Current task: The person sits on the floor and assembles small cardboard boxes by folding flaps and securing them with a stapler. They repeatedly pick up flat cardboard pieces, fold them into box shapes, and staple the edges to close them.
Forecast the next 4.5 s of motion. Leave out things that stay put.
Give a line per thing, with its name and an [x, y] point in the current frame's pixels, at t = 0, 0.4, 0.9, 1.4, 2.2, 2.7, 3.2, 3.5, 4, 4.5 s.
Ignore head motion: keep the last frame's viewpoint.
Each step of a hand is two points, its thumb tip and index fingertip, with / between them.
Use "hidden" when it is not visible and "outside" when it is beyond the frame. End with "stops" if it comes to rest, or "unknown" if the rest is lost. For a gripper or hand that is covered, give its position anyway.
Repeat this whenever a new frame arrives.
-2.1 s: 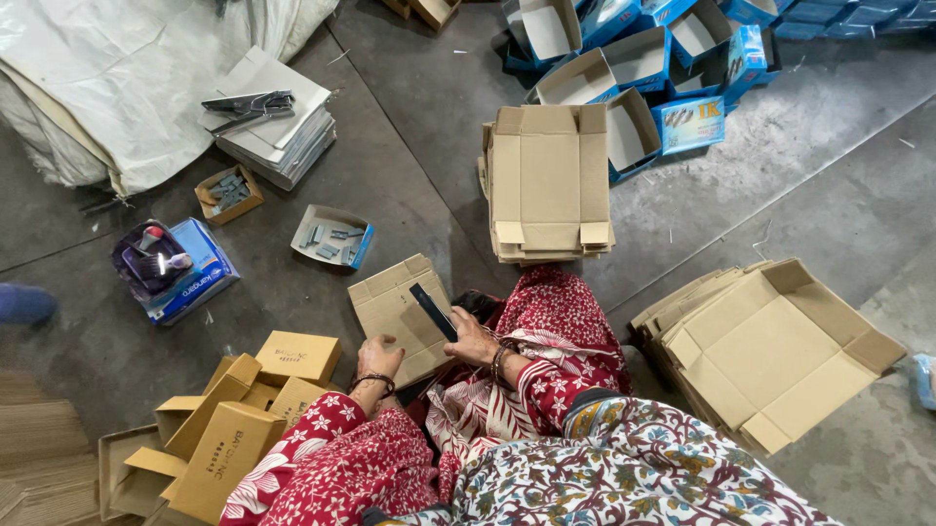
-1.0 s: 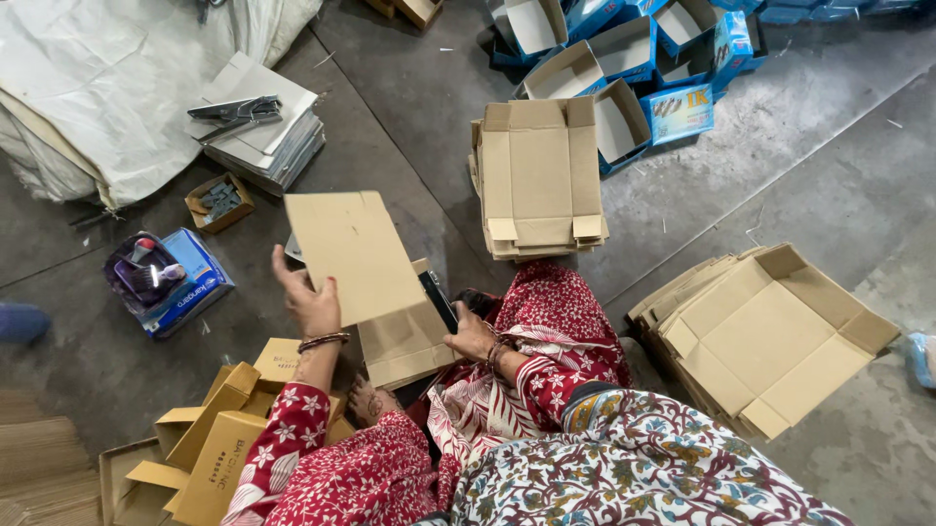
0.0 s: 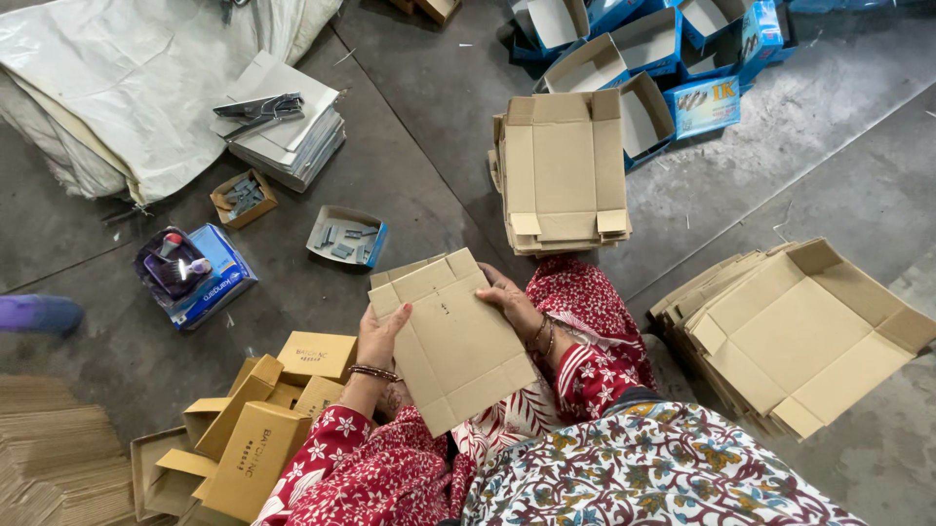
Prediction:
black and chrome plier stapler: hidden hidden hidden hidden [463, 335] [439, 320] [463, 318] [458, 332] [456, 333] [454, 342]
tan and yellow folding cardboard box: [452, 340] [458, 348] [452, 351] [446, 348] [426, 350] [391, 339] [380, 337] [389, 338] [396, 334] [397, 336]
left hand: [407, 305]/[403, 292] [409, 304]/[405, 289] [378, 293]/[402, 293] [397, 288]/[405, 270] [373, 296]/[408, 279] [335, 304]/[367, 279] [391, 328]/[382, 298] [417, 336]/[399, 304] [423, 353]/[408, 315] [426, 357]/[413, 319]
right hand: [478, 294]/[466, 265] [477, 284]/[468, 270] [477, 285]/[459, 279] [422, 301]/[428, 284] [434, 275]/[424, 261] [435, 349]/[440, 298] [480, 333]/[444, 329] [484, 352]/[457, 349] [477, 360]/[458, 362] [467, 374]/[460, 379]

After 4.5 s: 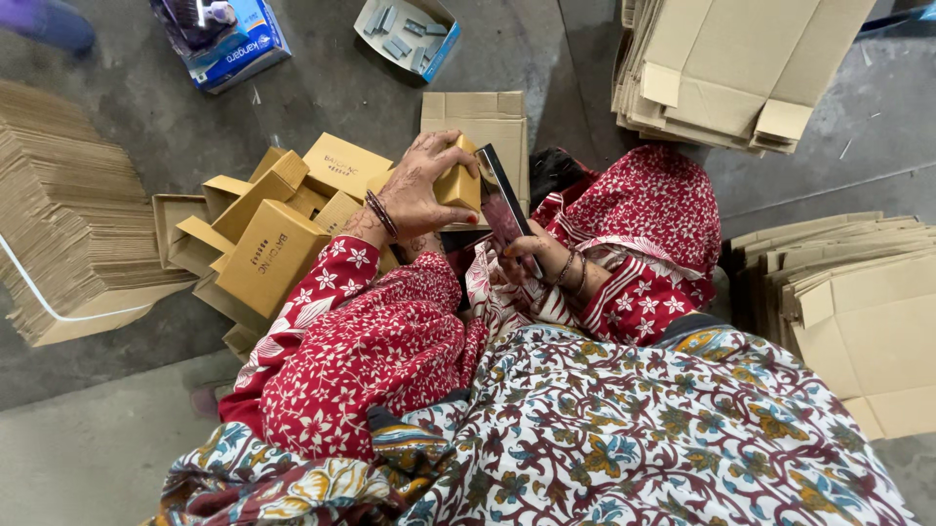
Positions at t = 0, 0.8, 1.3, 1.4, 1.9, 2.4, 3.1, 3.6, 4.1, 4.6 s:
black and chrome plier stapler: [505, 209] [498, 239] [503, 158] [501, 179] [493, 131] stops
tan and yellow folding cardboard box: [446, 187] [431, 202] [421, 104] [432, 105] [465, 187] [469, 218] [475, 199] [460, 220] stops
left hand: [473, 222]/[471, 171] [463, 219]/[464, 179] [437, 163]/[377, 51] [439, 168]/[372, 51] [453, 186]/[461, 125] [472, 187]/[499, 149] [458, 169]/[461, 153] [452, 181]/[464, 139] [444, 145]/[471, 136] [437, 154]/[471, 166]
right hand: [508, 249]/[498, 251] [493, 279]/[493, 272] [491, 204]/[518, 142] [494, 176]/[505, 136] [515, 168]/[506, 152] [511, 190]/[493, 178] [527, 156]/[512, 122] [468, 180]/[468, 144] [471, 168]/[470, 150] [468, 156]/[475, 145]

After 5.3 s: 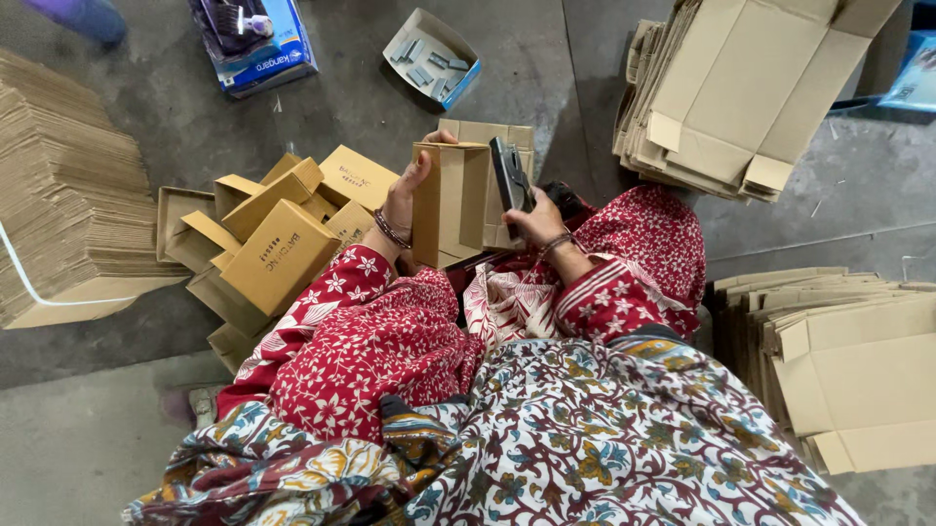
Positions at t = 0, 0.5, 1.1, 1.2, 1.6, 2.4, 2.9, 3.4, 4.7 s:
black and chrome plier stapler: [513, 187] [532, 224] [514, 235] [509, 239] [500, 257] [497, 259] [515, 226] [534, 181] hidden
tan and yellow folding cardboard box: [450, 202] [444, 208] [442, 220] [441, 222] [434, 220] [438, 226] [232, 192] [214, 238] [214, 238]
tan and yellow folding cardboard box: [497, 168] [497, 168] [497, 168] [497, 168] [497, 168] [497, 168] [497, 168] [423, 222] [478, 195]
left hand: [422, 151]/[452, 141] [453, 188]/[463, 166] [476, 226]/[479, 193] [476, 228]/[480, 198] [464, 220]/[469, 190] [471, 229]/[476, 194] [298, 171]/[264, 127] [418, 183]/[402, 154] [464, 176]/[467, 158]
right hand: [502, 207]/[514, 178] [554, 254]/[504, 235] [521, 278]/[505, 266] [511, 280]/[502, 276] [522, 315]/[481, 283] [493, 297]/[492, 293] [510, 259]/[488, 241] [508, 202]/[501, 187] [538, 157]/[529, 144]

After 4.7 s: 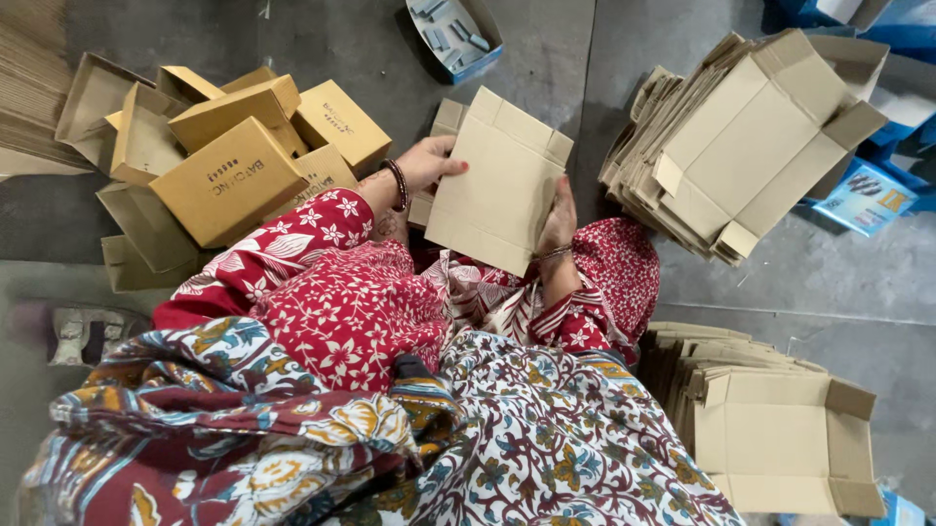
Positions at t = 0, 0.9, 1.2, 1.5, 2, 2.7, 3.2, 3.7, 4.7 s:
black and chrome plier stapler: hidden [484, 147] [484, 147] [484, 147] [484, 147] [506, 181] [514, 218] [502, 226] [482, 247]
tan and yellow folding cardboard box: [497, 181] [473, 224] [474, 215] [468, 220] [467, 222] [443, 189] [431, 188] [430, 196] [423, 200]
left hand: [468, 156]/[474, 139] [470, 188]/[497, 149] [484, 144]/[496, 135] [478, 143]/[492, 146] [464, 137]/[494, 139] [434, 120]/[469, 126] [467, 185]/[475, 151] [470, 218]/[485, 174] [468, 217]/[483, 181]
right hand: [550, 162]/[541, 146] [502, 197]/[506, 156] [490, 172]/[525, 138] [481, 156]/[495, 152] [496, 153]/[495, 142] [497, 196]/[509, 178] [534, 263]/[486, 230] [499, 250]/[472, 249] [466, 281]/[464, 267]

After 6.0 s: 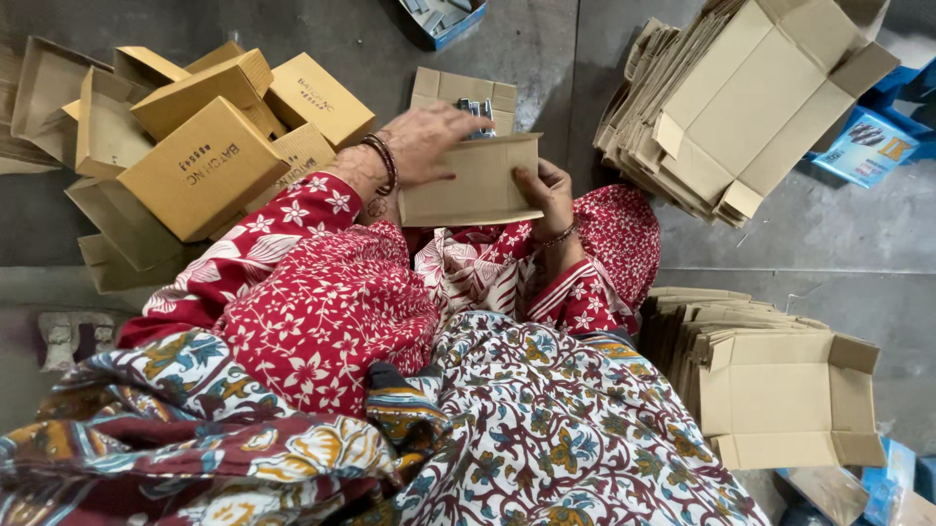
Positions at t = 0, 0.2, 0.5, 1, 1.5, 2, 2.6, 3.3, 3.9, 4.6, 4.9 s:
black and chrome plier stapler: [477, 120] [477, 120] [477, 120] [477, 120] [477, 120] [496, 144] [526, 171] [515, 187] [491, 207] [476, 221] [499, 192]
tan and yellow folding cardboard box: [471, 181] [482, 210] [475, 200] [457, 195] [464, 194] [448, 164] [431, 148] [434, 160] [419, 171] [413, 178] [275, 42]
left hand: [456, 175]/[486, 122] [474, 191]/[529, 150] [471, 167]/[495, 156] [459, 156]/[461, 128] [481, 157]/[488, 137] [422, 92]/[463, 113] [429, 103]/[454, 93] [467, 165]/[476, 132] [461, 175]/[466, 145] [466, 183]/[470, 152] [378, 92]/[339, 44]
right hand: [520, 154]/[512, 146] [525, 175]/[504, 161] [553, 152]/[523, 128] [489, 159]/[487, 133] [498, 142]/[504, 132] [476, 156]/[516, 114] [538, 216]/[498, 192] [524, 242]/[482, 219] [492, 256]/[458, 227] [463, 262]/[452, 251] [480, 229]/[458, 214]

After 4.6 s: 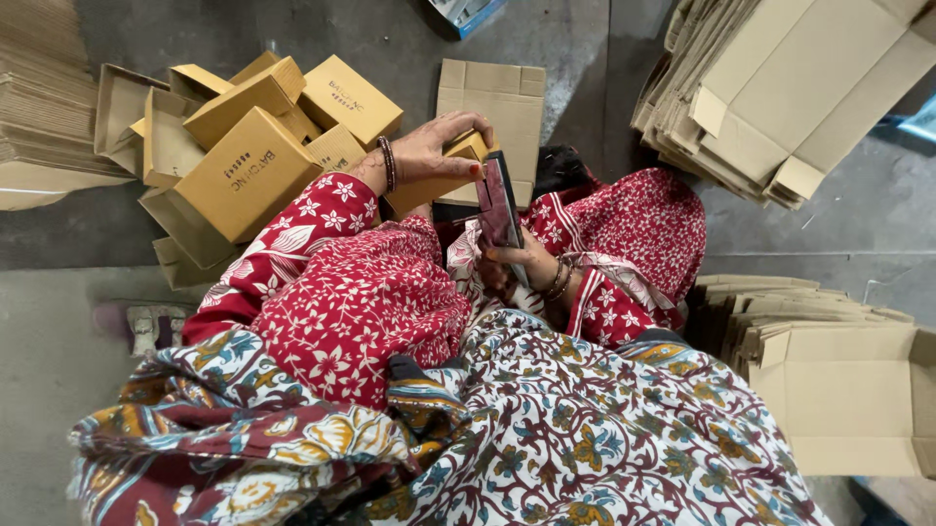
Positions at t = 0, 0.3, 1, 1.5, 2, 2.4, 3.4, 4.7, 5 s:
black and chrome plier stapler: [499, 213] [521, 182] [543, 146] [542, 152] [545, 151] hidden hidden [516, 144] [561, 149]
tan and yellow folding cardboard box: [436, 172] [301, 48] [198, 102] stops
tan and yellow folding cardboard box: [494, 117] [494, 117] [474, 133] [480, 128] [478, 130] [483, 98] [460, 197] [463, 166] [471, 150]
left hand: [484, 175]/[490, 143] [395, 90]/[357, 45] [466, 162]/[455, 122] [456, 161]/[451, 123] [473, 127]/[468, 73] [444, 105]/[454, 66] [483, 100]/[497, 59] [424, 73]/[467, 68] [431, 79]/[465, 69]
right hand: [487, 255]/[476, 244] [503, 221]/[481, 206] [505, 161]/[509, 149] [509, 173]/[516, 144] [510, 168]/[517, 151] [549, 120]/[536, 101] [485, 121]/[511, 88] [490, 178]/[543, 128] [571, 173]/[526, 150]

